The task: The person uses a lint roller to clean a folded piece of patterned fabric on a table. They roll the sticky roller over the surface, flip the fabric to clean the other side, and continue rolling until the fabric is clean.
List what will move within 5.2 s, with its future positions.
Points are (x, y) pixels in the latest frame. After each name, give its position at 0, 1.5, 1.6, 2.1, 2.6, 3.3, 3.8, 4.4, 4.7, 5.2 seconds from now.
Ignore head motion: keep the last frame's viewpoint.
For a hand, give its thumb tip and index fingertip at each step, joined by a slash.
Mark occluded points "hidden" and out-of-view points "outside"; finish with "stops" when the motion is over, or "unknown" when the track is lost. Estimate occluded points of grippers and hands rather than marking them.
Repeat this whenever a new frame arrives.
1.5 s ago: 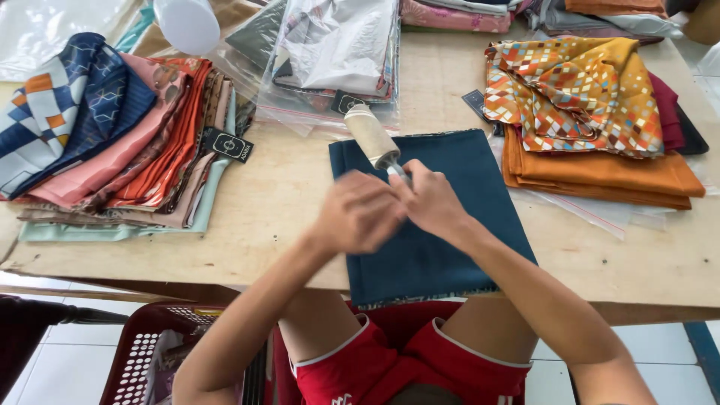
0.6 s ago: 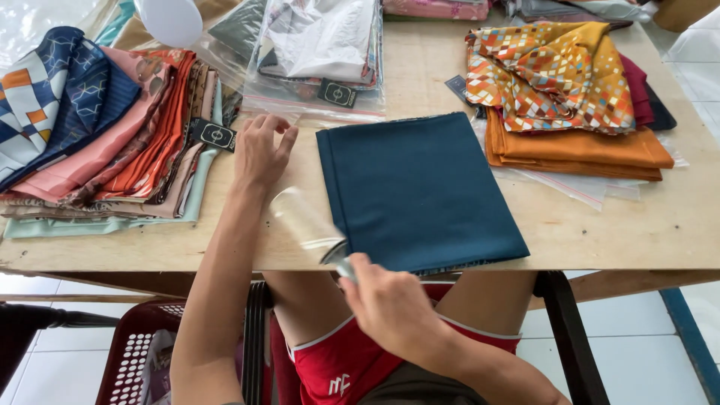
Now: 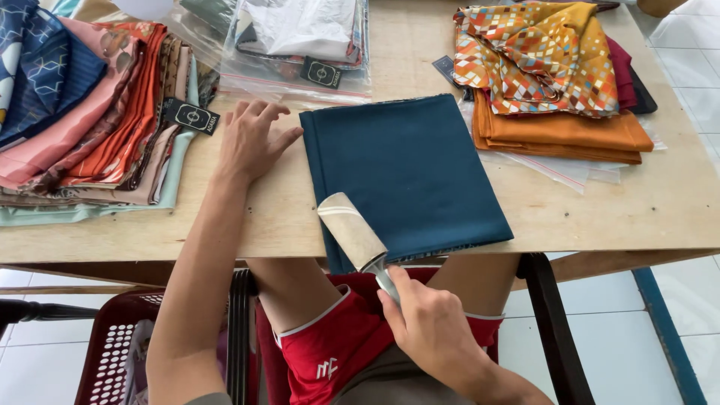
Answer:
lint roller: (358, 240) (454, 212) (490, 206) (419, 209) (514, 180) (415, 186) (415, 183) (488, 158) (397, 170) (465, 148)
left hand: (301, 131)/(287, 114) (334, 167)/(336, 140) (335, 167)/(337, 138) (382, 227)/(358, 159) (382, 243)/(355, 175) (381, 237)/(337, 169) stops
right hand: (382, 295)/(389, 270) (466, 262)/(475, 251) (497, 255)/(506, 245) (439, 261)/(445, 242) (516, 225)/(526, 220) (432, 231)/(438, 221) (430, 231)/(436, 217) (490, 205)/(500, 198) (412, 214)/(419, 203) (471, 187)/(478, 184)

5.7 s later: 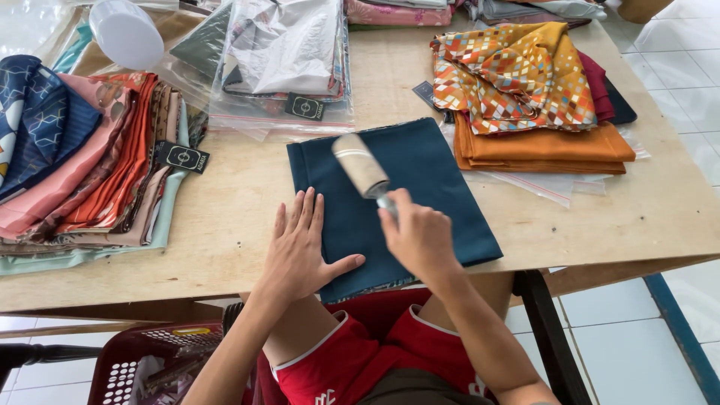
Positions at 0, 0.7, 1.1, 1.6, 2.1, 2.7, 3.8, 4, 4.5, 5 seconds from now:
lint roller: (366, 172) (453, 139) (338, 171) (332, 182) (339, 201) (328, 228) (344, 276) (360, 262) (370, 271) (370, 282)
left hand: (364, 263)/(321, 199) (366, 262)/(320, 198) (318, 233)/(306, 197) (279, 215)/(274, 191) (282, 215)/(275, 193) (279, 216)/(275, 193) (255, 208)/(266, 189) (251, 208)/(266, 189) (287, 217)/(308, 200) (315, 224)/(319, 207)
right hand: (384, 215)/(391, 201) (459, 178)/(470, 173) (340, 216)/(349, 190) (337, 231)/(350, 202) (348, 251)/(360, 229) (340, 282)/(350, 255) (373, 331)/(376, 306) (376, 322)/(384, 304) (403, 326)/(403, 300) (419, 288)/(410, 271)

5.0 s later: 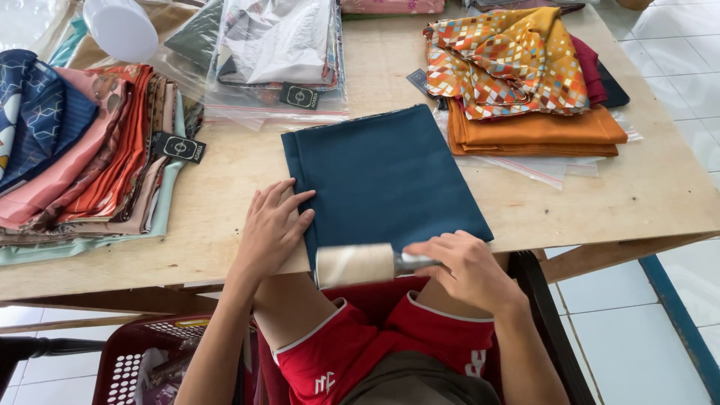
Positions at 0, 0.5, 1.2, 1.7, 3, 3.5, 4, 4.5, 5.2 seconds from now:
lint roller: (367, 263) (390, 271) (443, 215) (477, 195) (476, 131) (442, 124) (429, 119) (385, 129) (330, 109)
left hand: (312, 207)/(316, 192) (323, 217)/(314, 189) (325, 218)/(314, 189) (321, 220)/(313, 192) (327, 219)/(316, 191) (325, 219)/(315, 193) (328, 223)/(313, 193) stops
right hand: (415, 268)/(405, 252) (433, 253)/(424, 242) (483, 213)/(475, 198) (516, 206)/(514, 187) (496, 166)/(501, 167) (465, 159)/(473, 155) (468, 139)/(471, 132) (423, 128)/(422, 117) (367, 112)/(366, 100)

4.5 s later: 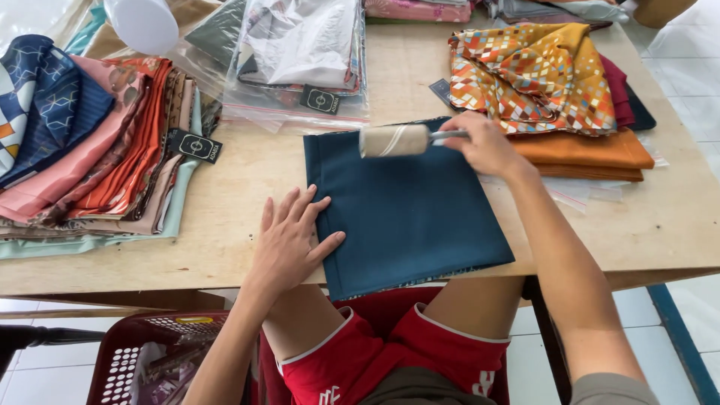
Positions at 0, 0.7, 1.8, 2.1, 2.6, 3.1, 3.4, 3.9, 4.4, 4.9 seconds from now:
lint roller: (403, 139) (347, 115) (360, 185) (373, 292) (384, 311) (425, 261) (440, 267) (478, 295) (489, 290) (494, 250)
left hand: (344, 232)/(329, 201) (346, 232)/(329, 200) (303, 210)/(297, 188) (311, 209)/(308, 191) (327, 217)/(307, 191) stops
right hand: (442, 142)/(442, 130) (384, 121)/(385, 108) (402, 189)/(405, 177) (415, 268)/(407, 255) (431, 283)/(423, 272) (471, 251)/(466, 236) (484, 256)/(477, 243) (522, 269)/(506, 260) (534, 268)/(520, 255) (544, 240)/(532, 225)

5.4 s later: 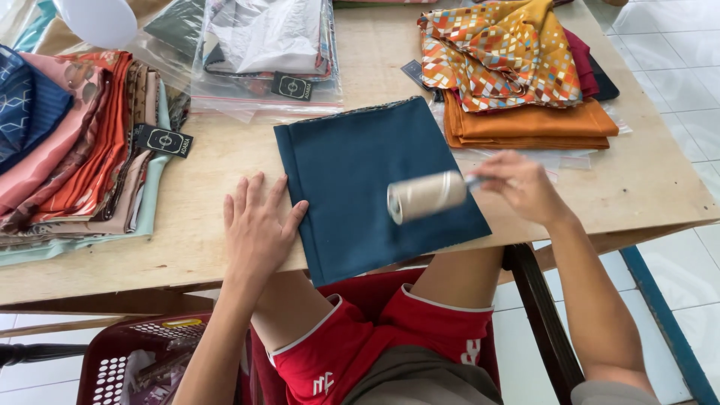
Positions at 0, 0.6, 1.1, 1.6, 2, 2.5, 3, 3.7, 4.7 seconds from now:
lint roller: (435, 194) (432, 120) (429, 111) (412, 127) (411, 147) (427, 153) (442, 163) (466, 178) (455, 197)
right hand: (479, 182)/(472, 174) (470, 142)/(470, 127) (460, 145)/(465, 128) (436, 163)/(449, 158) (429, 185)/(447, 188) (436, 195)/(459, 196) (450, 204)/(474, 212) (477, 227)/(502, 236) (471, 247)/(486, 258)

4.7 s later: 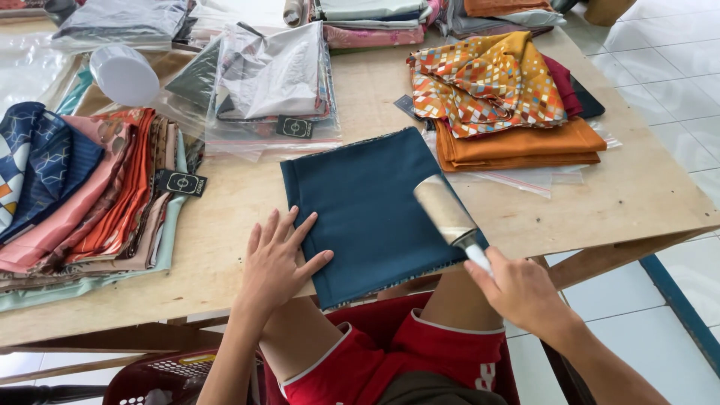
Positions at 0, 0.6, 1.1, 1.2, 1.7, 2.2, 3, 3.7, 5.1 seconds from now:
lint roller: (450, 218) (439, 236) (465, 218) (443, 233) (497, 207) (454, 225) (457, 221) (439, 237) (487, 203)
right hand: (469, 266)/(486, 277) (468, 279)/(482, 287) (487, 267)/(501, 276) (474, 279)/(477, 278) (510, 251)/(532, 265) (482, 269)/(500, 278) (485, 263)/(500, 280) (469, 274)/(493, 298) (498, 256)/(523, 270)

